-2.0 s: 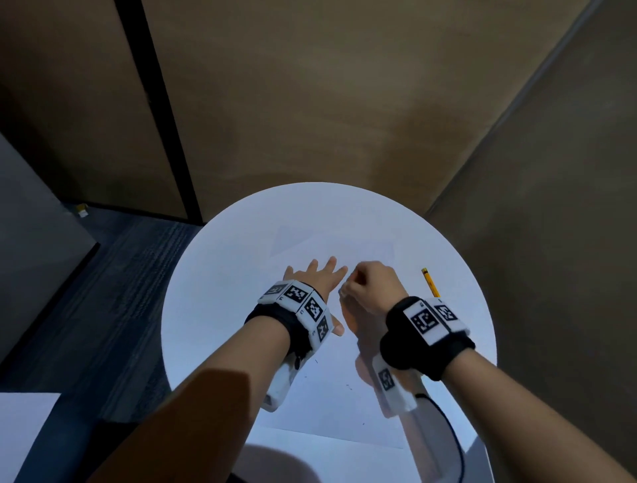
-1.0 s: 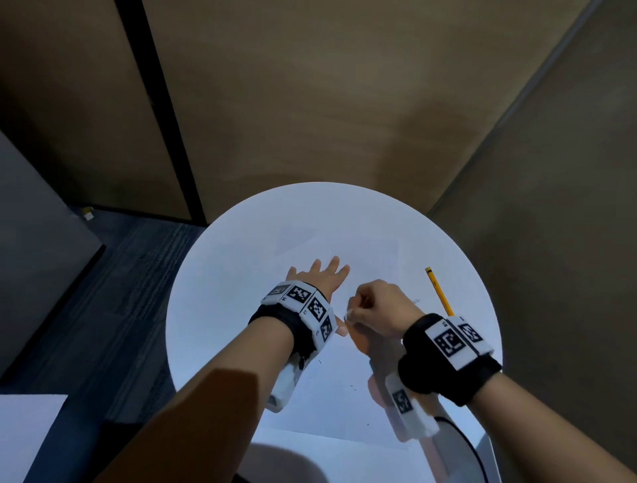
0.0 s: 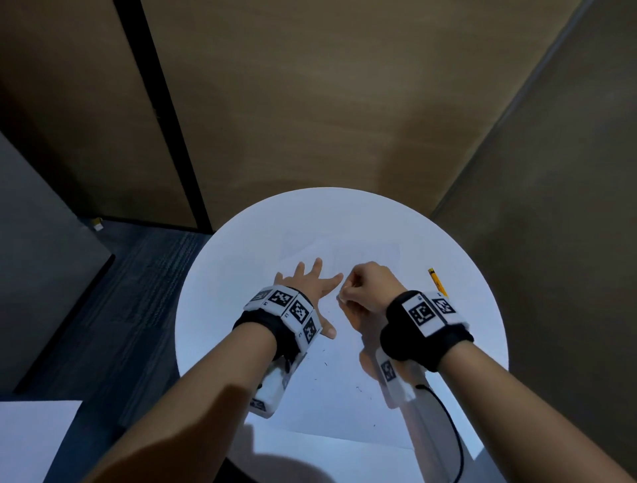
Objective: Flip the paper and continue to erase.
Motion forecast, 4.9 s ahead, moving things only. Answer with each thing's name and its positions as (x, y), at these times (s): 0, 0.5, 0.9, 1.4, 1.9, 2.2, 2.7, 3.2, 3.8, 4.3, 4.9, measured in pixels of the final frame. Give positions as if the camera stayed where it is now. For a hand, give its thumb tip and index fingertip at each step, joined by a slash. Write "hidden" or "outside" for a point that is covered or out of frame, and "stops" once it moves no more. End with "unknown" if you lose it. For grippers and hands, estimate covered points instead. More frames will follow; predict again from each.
small white eraser: (340, 299) (341, 300) (338, 302) (338, 311) (333, 293) (331, 301) (329, 296) (329, 320) (333, 318) (336, 316) (326, 310)
left hand: (332, 336)/(341, 271) (332, 337)/(342, 271) (331, 337)/(337, 267) (330, 335)/(335, 264) (333, 334)/(327, 261) stops
right hand: (341, 293)/(345, 292) (343, 293)/(347, 296) (340, 295)/(345, 299) (339, 304)/(343, 308) (335, 283)/(340, 288) (333, 290)/(337, 296) (331, 287)/(333, 291) (331, 310)/(334, 315) (326, 298)/(332, 297) (336, 317)/(342, 313) (326, 303)/(331, 305)

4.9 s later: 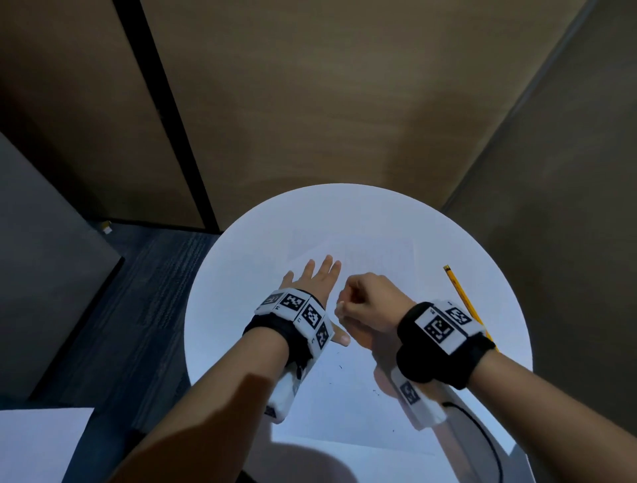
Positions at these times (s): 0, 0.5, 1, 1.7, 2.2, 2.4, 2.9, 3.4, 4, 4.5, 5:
small white eraser: (338, 312) (387, 281) (360, 329) (380, 299) (393, 278) (369, 282) (362, 295) (356, 285) (358, 286) (352, 278) (348, 297)
left hand: (345, 341)/(338, 260) (349, 317)/(344, 264) (347, 328)/(352, 256) (354, 319)/(353, 256) (355, 311)/(352, 254) (354, 310)/(346, 251) (358, 325)/(347, 263) (352, 318)/(346, 257) stops
right hand: (338, 304)/(343, 306) (389, 273)/(390, 281) (358, 321)/(366, 321) (380, 290)/(384, 294) (396, 273)/(398, 278) (369, 277)/(374, 279) (358, 293)/(365, 292) (356, 281)/(360, 281) (354, 283)/(362, 278) (349, 276)/(361, 274) (348, 294)/(357, 291)

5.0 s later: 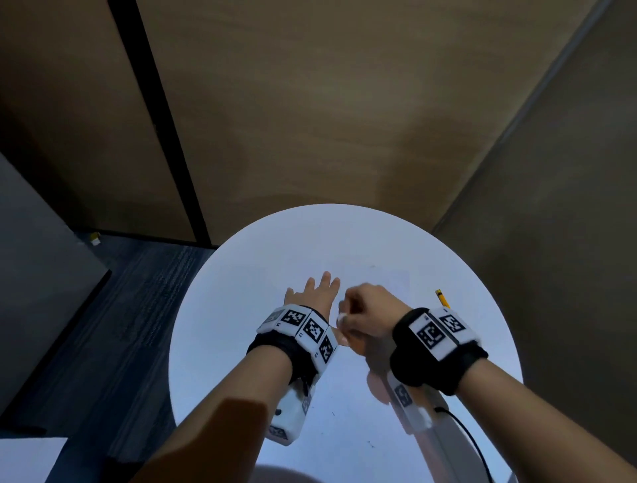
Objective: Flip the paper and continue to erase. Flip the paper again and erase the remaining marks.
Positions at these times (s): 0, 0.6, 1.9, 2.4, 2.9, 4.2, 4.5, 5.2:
white sheet of paper: (347, 359) (354, 365) (373, 339) (406, 285) (425, 323) (435, 331) (445, 323) (461, 306)
small white eraser: (340, 321) (398, 318) (416, 289) (444, 244) (449, 267) (431, 291) (435, 291) (454, 279)
left hand: (342, 341)/(337, 277) (288, 306)/(266, 279) (304, 290)/(271, 266) (308, 227)/(302, 216) (291, 226)/(295, 216) (299, 249)/(297, 242) (305, 256)/(297, 267) (300, 224)/(296, 255)
right hand: (340, 316)/(349, 315) (396, 317)/(400, 326) (418, 290)/(410, 288) (451, 243)/(443, 235) (457, 263)/(448, 254) (437, 285)/(430, 284) (442, 287)/(434, 285) (454, 273)/(451, 278)

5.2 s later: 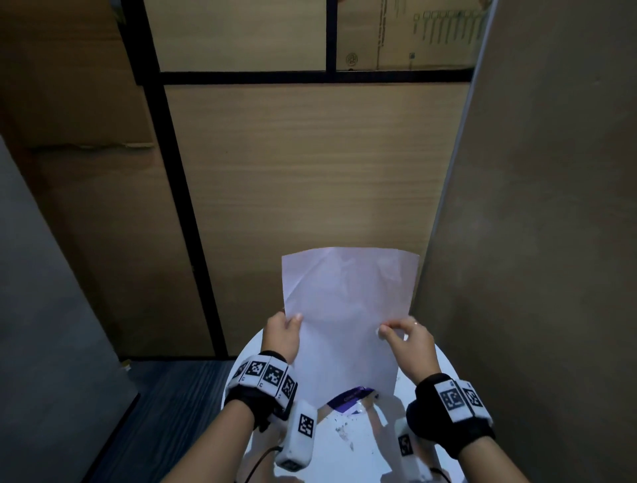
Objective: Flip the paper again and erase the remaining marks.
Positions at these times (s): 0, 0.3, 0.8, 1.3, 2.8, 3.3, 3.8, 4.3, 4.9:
white sheet of paper: (344, 325) (349, 327) (355, 303) (357, 319) (339, 324) (340, 366) (340, 408) stops
small white eraser: (381, 332) (384, 308) (341, 339) (341, 331) (378, 335) (376, 351) (375, 391) (367, 399) (381, 379)
left hand: (297, 314)/(297, 330) (299, 303)/(301, 317) (304, 297)/(307, 291) (306, 303)/(312, 296) (291, 328)/(295, 332) (293, 347)/(287, 344) (296, 391)/(286, 377) (333, 388)/(327, 357) (353, 393)/(336, 352)
right hand: (381, 329)/(379, 331) (390, 306)/(385, 305) (339, 332)/(332, 330) (339, 324)/(336, 325) (375, 330)/(375, 332) (381, 346)/(377, 349) (380, 385)/(379, 393) (369, 389)/(370, 394) (386, 372)/(385, 375)

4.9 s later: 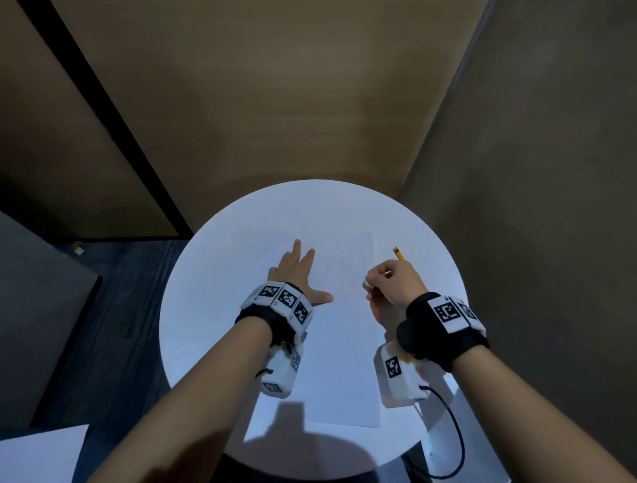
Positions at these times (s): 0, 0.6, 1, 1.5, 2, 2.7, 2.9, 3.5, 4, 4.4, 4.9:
small white eraser: (366, 285) (321, 278) (323, 266) (318, 278) (316, 268) (321, 282) (320, 271) (304, 264) (300, 263) (304, 263) (305, 268)
left hand: (330, 297)/(311, 247) (318, 304)/(294, 257) (320, 320)/(295, 257) (320, 309)/(291, 257) stops
right hand: (373, 276)/(372, 282) (318, 267)/(325, 274) (319, 264)/(323, 265) (316, 275)/(318, 276) (315, 266)/(316, 269) (319, 277)/(319, 280) (319, 266)/(319, 270) (300, 260)/(309, 259) (300, 259)/(304, 258) (301, 259)/(308, 257) (304, 266)/(311, 262)

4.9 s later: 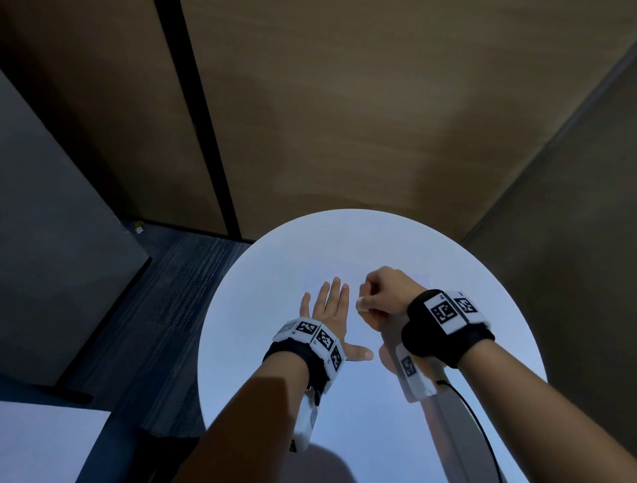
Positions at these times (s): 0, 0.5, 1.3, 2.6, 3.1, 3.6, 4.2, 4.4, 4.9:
small white eraser: (360, 305) (363, 283) (356, 299) (375, 288) (362, 278) (360, 287) (362, 280) (381, 266) (395, 308)
left hand: (369, 353)/(345, 285) (369, 353)/(345, 285) (369, 354)/(345, 285) (369, 354)/(347, 285) (370, 354)/(347, 284) (370, 354)/(346, 285) (370, 353)/(347, 285) (369, 354)/(349, 285) (370, 360)/(365, 296)
right hand: (359, 302)/(369, 301) (361, 281)/(368, 282) (354, 296)/(364, 298) (374, 289)/(382, 286) (361, 274)/(362, 277) (358, 284)/(362, 283) (363, 276)/(364, 278) (382, 262)/(381, 265) (394, 306)/(403, 307)

